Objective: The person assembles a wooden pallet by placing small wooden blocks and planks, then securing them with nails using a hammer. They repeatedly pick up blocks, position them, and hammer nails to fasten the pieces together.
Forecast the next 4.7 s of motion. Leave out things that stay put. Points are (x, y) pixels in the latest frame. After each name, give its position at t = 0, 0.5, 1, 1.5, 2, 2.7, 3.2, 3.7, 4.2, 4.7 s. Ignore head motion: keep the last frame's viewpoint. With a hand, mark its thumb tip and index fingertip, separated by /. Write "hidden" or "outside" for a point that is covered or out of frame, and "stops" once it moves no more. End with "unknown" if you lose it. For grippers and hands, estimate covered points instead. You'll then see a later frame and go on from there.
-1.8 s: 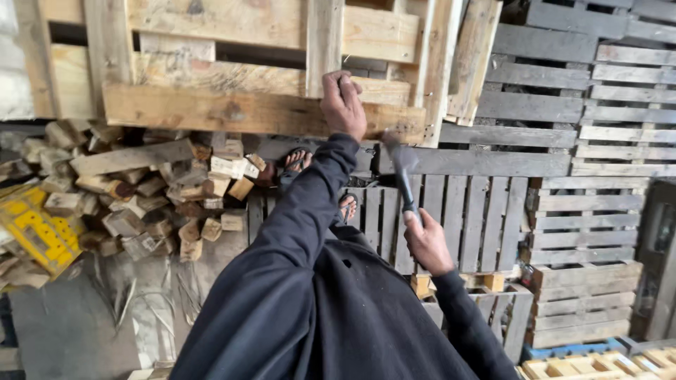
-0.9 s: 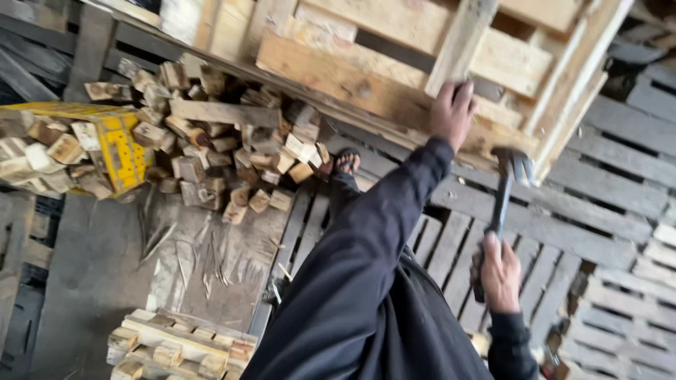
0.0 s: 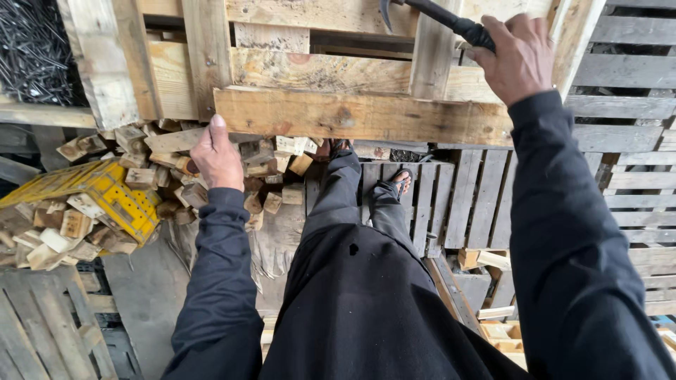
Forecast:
claw hammer with black grip: (435, 13) (489, 62) (489, 62) (489, 62) (489, 62) (489, 62) (489, 62) outside (520, 125) (441, 216)
handful of dark nails: hidden hidden hidden hidden hidden (303, 226) (361, 192) (354, 123) (375, 99) (385, 97)
left hand: (218, 119)/(231, 133) (335, 139)/(312, 96) (361, 129)/(348, 76) (357, 124)/(344, 73) (370, 132)/(356, 71) (299, 207)/(308, 205) (352, 169)/(357, 175) (369, 122)/(369, 118) (394, 113)/(392, 109) (403, 118)/(407, 106)
right hand: (470, 53)/(492, 28) (407, 179)/(416, 150) (423, 154)/(436, 133) (375, 126)/(392, 87) (374, 128)/(409, 73) (365, 253)/(366, 243) (379, 201)/(380, 189) (465, 43)/(480, 15) (469, 191)/(483, 175) (410, 258)/(419, 255)

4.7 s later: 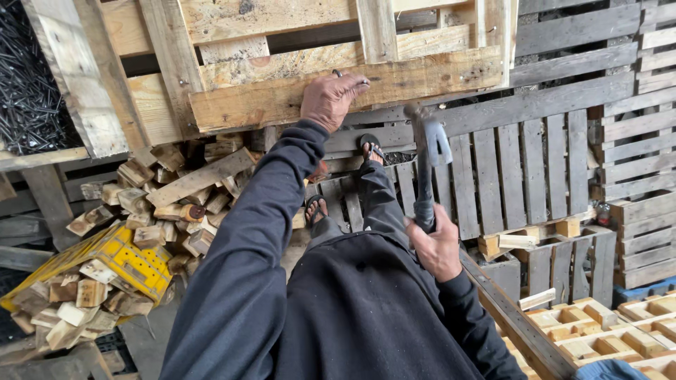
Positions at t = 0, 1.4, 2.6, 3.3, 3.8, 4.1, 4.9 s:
claw hammer with black grip: (425, 169) (596, 199) (402, 135) (423, 135) (404, 128) (402, 132) (407, 138)
handful of dark nails: (343, 77) hidden hidden (282, 70) (330, 123) (320, 122) (318, 78)
left hand: (366, 92)/(365, 80) (315, 40)/(314, 39) (301, 32)/(304, 37) (269, 49)/(274, 35) (311, 105)/(323, 105) (310, 95)/(318, 100) (343, 81)/(343, 73)
right hand: (408, 221)/(417, 218) (513, 202)/(491, 178) (415, 173)/(423, 177) (423, 173)/(422, 178) (411, 170)/(410, 181) (410, 166)/(411, 179) (406, 174)/(410, 177)

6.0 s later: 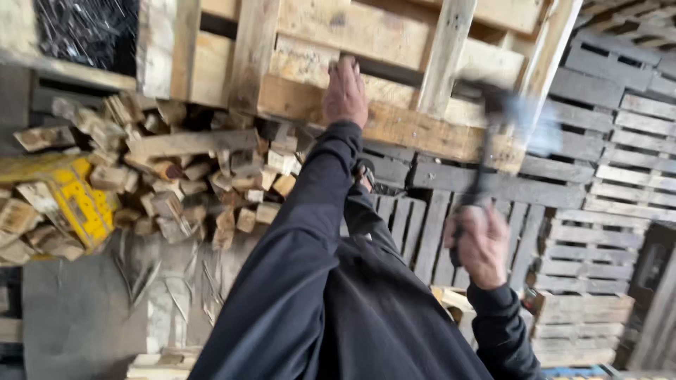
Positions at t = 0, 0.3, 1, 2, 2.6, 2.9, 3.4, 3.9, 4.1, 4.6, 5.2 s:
claw hammer with black grip: (486, 158) (541, 224) (589, 173) (427, 185) (429, 59) (431, 75) stops
left hand: (358, 65)/(352, 56) (358, 64)/(353, 59) (354, 65)/(351, 65) (348, 68)/(344, 61) (252, 91)/(236, 91) (263, 98)/(251, 97) (275, 100)/(266, 102) (275, 103)/(267, 98) stops
right hand: (473, 213)/(464, 214) (474, 240)/(464, 221) (515, 218)/(499, 203) (426, 207)/(425, 210) (450, 92)/(468, 79) (368, 181)/(359, 166) (295, 130)/(300, 116) (298, 128)/(294, 107) (295, 130)/(299, 108) (293, 131)/(302, 99) (291, 127)/(306, 88)

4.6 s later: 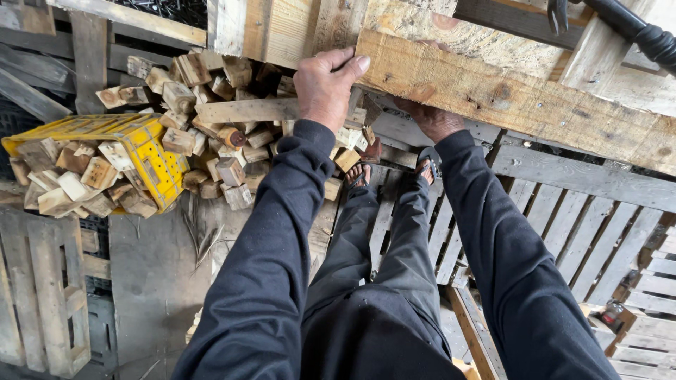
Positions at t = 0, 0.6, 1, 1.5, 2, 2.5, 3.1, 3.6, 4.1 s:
claw hammer with black grip: (621, 19) (621, 19) (621, 19) (640, 11) outside (454, 104) (453, 103) (445, 107) (447, 108)
left hand: (366, 60)/(354, 49) (367, 58)/(356, 49) (369, 54)/(345, 48) (372, 49)/(339, 57) (362, 46)/(317, 58) (371, 38)/(327, 52) (347, 73)/(355, 60) (349, 77)/(359, 73) (351, 76)/(351, 90)
right hand: (383, 98)/(401, 55) (382, 93)/(412, 38) (384, 101)/(412, 68) (618, 58)/(639, 35) (631, 69)/(646, 56) (462, 158)/(481, 151) (453, 160)/(467, 151) (450, 163)/(458, 153) (450, 164)/(457, 153)

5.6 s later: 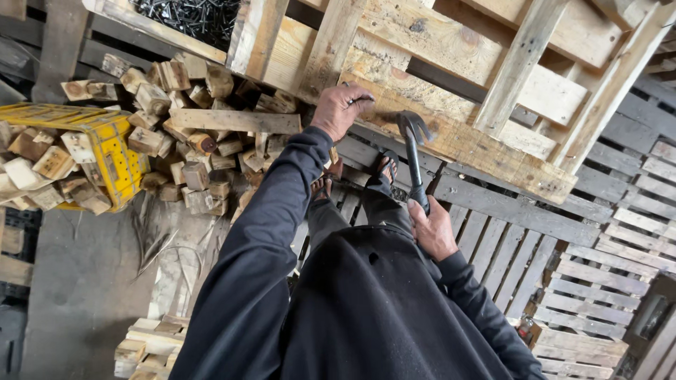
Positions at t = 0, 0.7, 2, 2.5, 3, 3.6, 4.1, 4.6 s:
claw hammer with black grip: (413, 160) (413, 149) (592, 209) (605, 245) (527, 188) (409, 135) (409, 143) (422, 127)
left hand: (375, 104)/(374, 96) (372, 99)/(373, 92) (325, 63)/(314, 72) (313, 62)/(313, 67) (313, 63)/(313, 68) (308, 47)/(309, 48) (348, 78)/(345, 70) (352, 83)/(350, 76)
right hand: (411, 202)/(414, 210) (409, 195)/(409, 203) (497, 225)/(482, 193) (480, 214)/(474, 193) (445, 193)/(443, 169) (423, 174)/(426, 184) (419, 181)/(423, 190) (429, 172)/(430, 170)

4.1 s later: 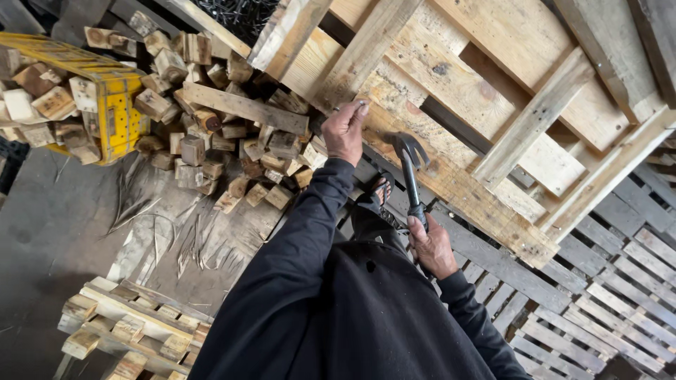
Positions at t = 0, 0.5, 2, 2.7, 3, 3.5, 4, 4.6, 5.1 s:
claw hammer with black grip: (410, 182) (424, 171) (629, 222) (400, 150) (580, 179) (401, 168) (537, 147) stops
left hand: (367, 105)/(365, 97) (369, 111)/(370, 104) (327, 87)/(326, 87) (328, 90)/(331, 91) (325, 90)/(327, 92) (318, 88)/(322, 96) (375, 160)/(380, 177) (332, 112)/(336, 119) outside/(289, 14)
right hand: (410, 221)/(412, 229) (421, 216)/(423, 213) (529, 240)/(512, 198) (414, 182)/(425, 188) (484, 205)/(477, 183) (408, 206)/(413, 212) (529, 189)/(551, 179) (450, 174)/(464, 158) (474, 159)/(482, 156)

